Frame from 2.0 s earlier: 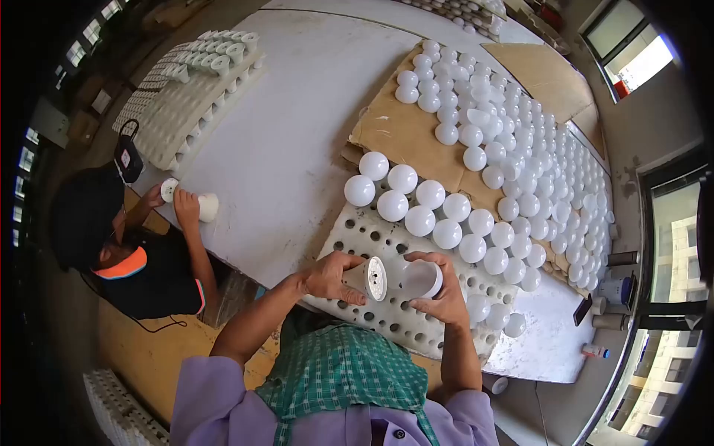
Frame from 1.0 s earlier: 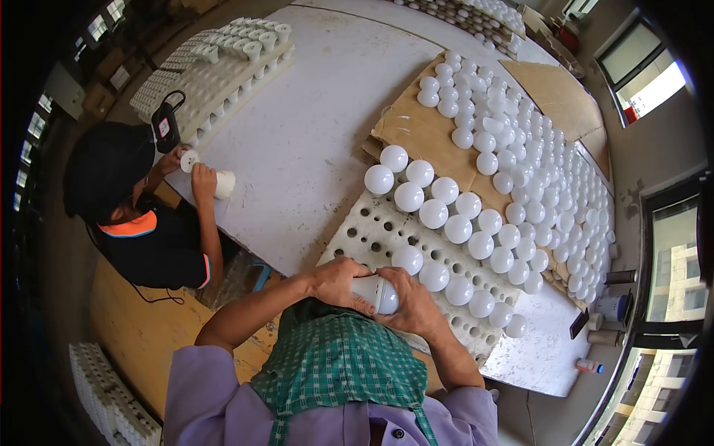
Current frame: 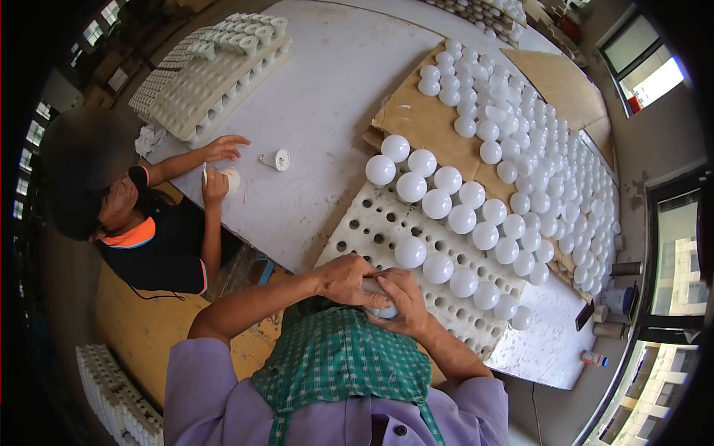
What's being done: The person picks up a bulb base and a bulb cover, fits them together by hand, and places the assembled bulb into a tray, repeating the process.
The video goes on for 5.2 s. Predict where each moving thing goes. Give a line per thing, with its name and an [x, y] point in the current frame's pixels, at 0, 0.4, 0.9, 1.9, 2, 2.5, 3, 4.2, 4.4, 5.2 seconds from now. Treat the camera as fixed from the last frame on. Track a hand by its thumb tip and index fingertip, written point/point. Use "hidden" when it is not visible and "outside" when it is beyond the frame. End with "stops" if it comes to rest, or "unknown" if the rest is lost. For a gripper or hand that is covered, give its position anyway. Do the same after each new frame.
white bulb base: [369, 289] [362, 292] [354, 287] [361, 269] [373, 242] hidden hidden hidden hidden hidden
frosted dome bulb cover: [385, 306] [378, 305] [370, 294] [387, 270] [392, 249] [381, 235] stops
white bulb base: [277, 161] [277, 161] [277, 161] [277, 161] [277, 161] [264, 124] [280, 123] [373, 263] [369, 269] [364, 293]
frosted dome bulb cover: [508, 172] [508, 172] [508, 172] [508, 172] [508, 172] [508, 172] [490, 154] [400, 273] [394, 277] [387, 298]
left hand: [384, 309]/[376, 289] [378, 302]/[367, 292] [365, 288]/[357, 286] [355, 281]/[353, 260] [334, 250]/[327, 226] [270, 140]/[249, 132] [288, 144]/[282, 140] [368, 295]/[376, 261] [365, 299]/[370, 267] [366, 313]/[369, 287]
right hand: [371, 306]/[380, 277] [362, 304]/[371, 283] [352, 295]/[361, 276] [371, 282]/[383, 251] [380, 258]/[384, 229] [402, 221]/[406, 190] [480, 157]/[496, 139] [385, 299]/[399, 247] [377, 301]/[390, 249] [364, 306]/[377, 273]

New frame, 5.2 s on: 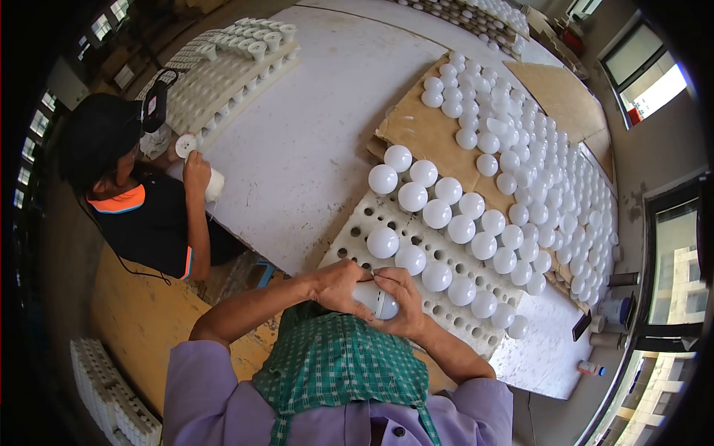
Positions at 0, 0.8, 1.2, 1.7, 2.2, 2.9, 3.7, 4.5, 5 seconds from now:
white bulb base: [367, 295] [354, 222] hidden hidden hidden hidden hidden hidden hidden
frosted dome bulb cover: [387, 303] [399, 237] [356, 223] stops
white bulb base: [186, 146] [186, 146] [186, 146] [277, 191] [281, 196] [402, 278] [374, 296] [402, 296] [528, 335]
frosted dome bulb cover: hidden hidden hidden [504, 174] [500, 179] [429, 290] [391, 302] [416, 299] [511, 354]
left hand: [366, 318]/[369, 292] [341, 246]/[349, 258] [263, 193]/[262, 172] [266, 195]/[274, 178] [290, 200]/[287, 189] [389, 312]/[398, 281] [369, 321]/[374, 294] [404, 277]/[401, 313] [388, 291]/[389, 290]
right hand: [365, 310]/[379, 278] [379, 254]/[402, 215] [355, 237]/[353, 201] [497, 180]/[507, 170] [486, 187]/[505, 176] [407, 317]/[427, 273] [371, 316]/[382, 273] [388, 315]/[425, 282] [498, 352]/[529, 351]

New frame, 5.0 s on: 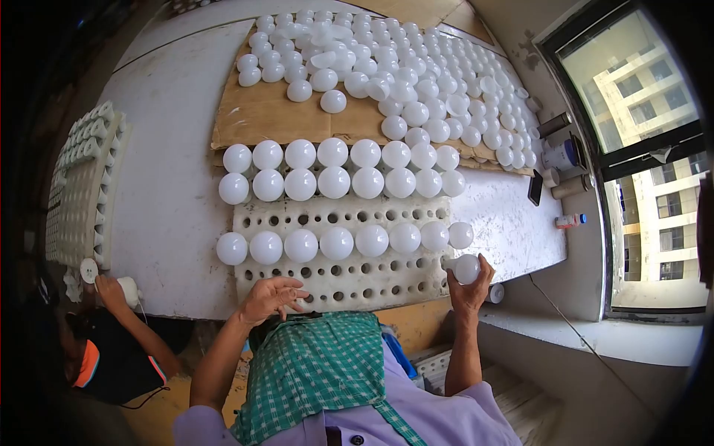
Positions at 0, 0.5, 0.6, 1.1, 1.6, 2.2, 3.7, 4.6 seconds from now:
frosted dome bulb cover: [466, 269] [451, 258] stops
white bulb base: [89, 270] [89, 270] [89, 270] [89, 270] [175, 257] [261, 295] [302, 305] hidden
frosted dome bulb cover: hidden hidden hidden [426, 124] [431, 152] [325, 270] [330, 304] [433, 267]
left hand: [293, 291]/[300, 286] [275, 295]/[276, 285] [268, 292]/[269, 282] [158, 263]/[149, 247] [178, 267]/[166, 251] [292, 319]/[289, 279] [320, 324]/[310, 299] [280, 290]/[278, 272]
right hand: [452, 274]/[484, 257] [456, 194]/[470, 176] [450, 153]/[462, 138] [422, 127]/[434, 111] [439, 149]/[431, 129] [321, 309]/[312, 250] [320, 322]/[314, 291] [447, 141]/[457, 126]

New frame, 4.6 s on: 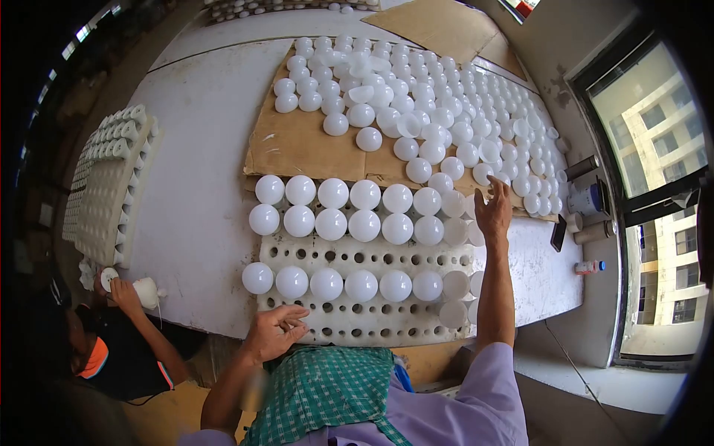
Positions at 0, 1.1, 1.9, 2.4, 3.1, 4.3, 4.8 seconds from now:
white bulb base: [109, 279] [109, 279] [165, 246] [190, 262] [286, 363] [287, 366] [305, 381]
frosted dome bulb cover: [500, 182] [394, 321] [368, 335] [372, 343] [342, 345] [331, 348] [337, 367]
left hand: [303, 327]/[303, 310] [240, 296]/[240, 290] [179, 261]/[167, 240] [203, 266]/[196, 254] [313, 374]/[314, 347] [329, 365]/[312, 337] [340, 383]/[318, 363]
right hand: [478, 192]/[489, 178] [381, 342]/[394, 296] [380, 355]/[367, 302] [362, 370]/[370, 319] [339, 372]/[330, 326] [323, 359]/[310, 330] [325, 373]/[318, 363]

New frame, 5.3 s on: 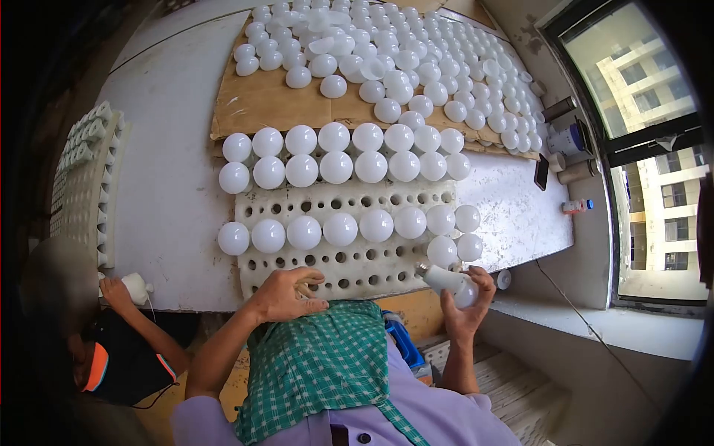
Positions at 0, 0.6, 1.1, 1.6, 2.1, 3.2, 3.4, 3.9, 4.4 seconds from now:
frosted dome bulb cover: [464, 292] [469, 275] stops
white bulb base: [86, 289] [86, 289] [86, 289] [154, 253] [154, 256] [217, 332] [220, 333] [274, 307] hidden
frosted dome bulb cover: hidden hidden [415, 104] [436, 139] [361, 228] [309, 292] [306, 297] [332, 300] [441, 282]
left hand: [328, 308]/[319, 276] [309, 293]/[304, 275] [242, 274]/[234, 257] [161, 263]/[157, 246] [184, 265]/[178, 241] [297, 322]/[291, 292] [303, 323]/[296, 292] [325, 321]/[317, 293] [321, 292]/[319, 269]
right hand: [442, 292]/[473, 278] [466, 267]/[492, 237] [402, 121]/[417, 107] [444, 139]/[435, 118] [352, 261]/[356, 199] [311, 324]/[284, 266] [299, 318]/[275, 274] [323, 318]/[320, 287] [430, 291]/[441, 266]

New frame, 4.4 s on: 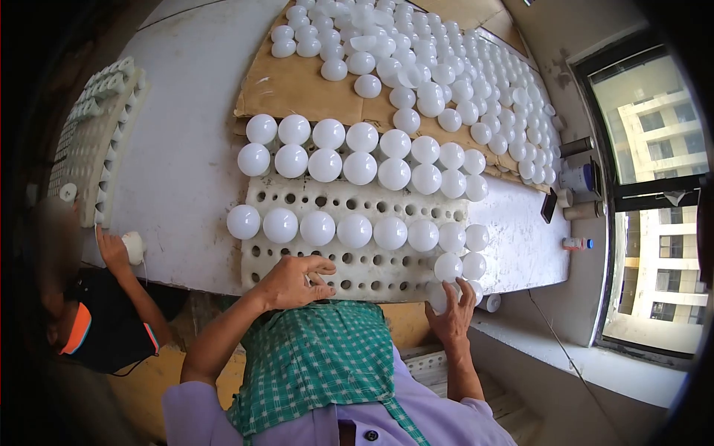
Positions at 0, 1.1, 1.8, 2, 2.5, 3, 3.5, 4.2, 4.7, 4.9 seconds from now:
white bulb base: [68, 193] [68, 193] [68, 193] [68, 193] [68, 193] [68, 193] [68, 193] [163, 222] [152, 324] [179, 327]
frosted dome bulb cover: hidden [460, 113] [376, 255] [345, 276] [347, 272] [331, 274] [326, 266] [372, 269] [340, 280] [335, 283]
left hand: [330, 292]/[330, 268] [238, 253]/[239, 242] [246, 258]/[245, 252] [246, 260]/[242, 254] [234, 266]/[234, 258] [255, 292]/[240, 265] [180, 252]/[166, 234] [196, 240]/[195, 215] [303, 314]/[307, 287] [307, 317]/[308, 288]
right hand: [431, 304]/[446, 282] [448, 120]/[467, 103] [374, 278]/[381, 222] [336, 302]/[338, 252] [339, 295]/[345, 245] [322, 295]/[328, 245] [315, 287]/[328, 232] [358, 293]/[372, 243] [338, 308]/[331, 257] [332, 313]/[326, 262]

